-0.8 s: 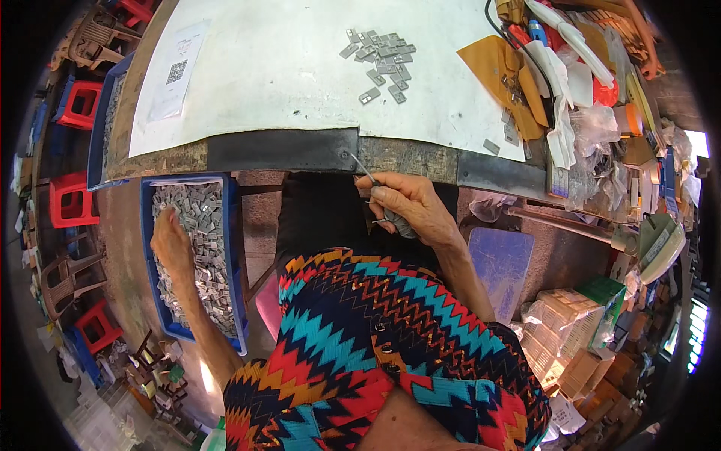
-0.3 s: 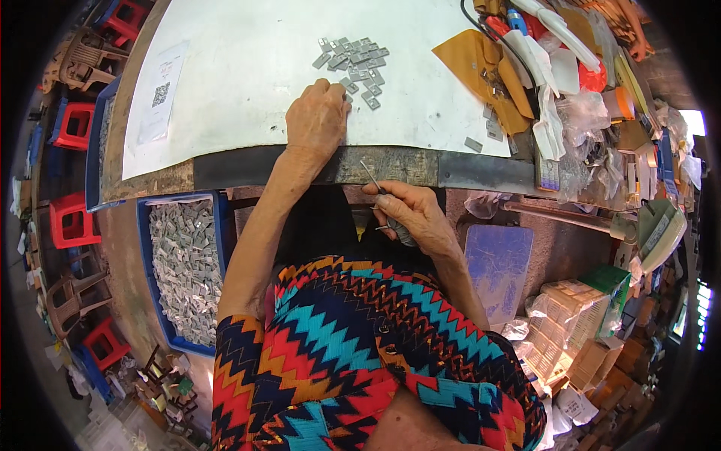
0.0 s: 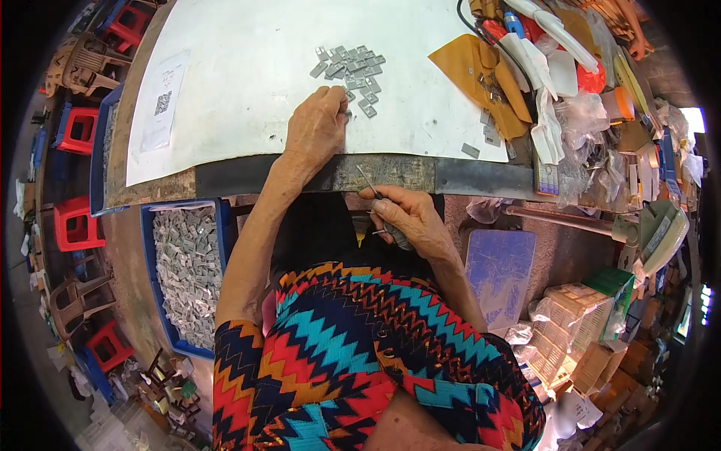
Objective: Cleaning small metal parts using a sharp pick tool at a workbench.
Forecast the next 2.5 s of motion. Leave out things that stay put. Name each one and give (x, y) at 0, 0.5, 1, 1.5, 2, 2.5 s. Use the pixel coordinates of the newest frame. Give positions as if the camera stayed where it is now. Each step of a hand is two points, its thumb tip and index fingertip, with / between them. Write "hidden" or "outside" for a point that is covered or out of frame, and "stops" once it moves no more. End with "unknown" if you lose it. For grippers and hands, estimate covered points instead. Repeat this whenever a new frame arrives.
metal pick tool with gray wrapped handle: (383, 209) (397, 192) (390, 185) (379, 188) (377, 189) (376, 195)
small gray rectangular metal plate: (346, 116) (355, 121) (351, 135) (347, 142) (344, 144) (350, 148)
left hand: (344, 114)/(342, 107) (349, 118)/(352, 107) (347, 136)/(352, 137) (346, 145)/(354, 142) (344, 150)/(350, 142) (351, 156)/(354, 144)
right hand: (376, 204)/(362, 198) (390, 188)/(374, 178) (381, 185)/(367, 169) (369, 187)/(358, 172) (369, 188)/(358, 173) (370, 190)/(356, 185)

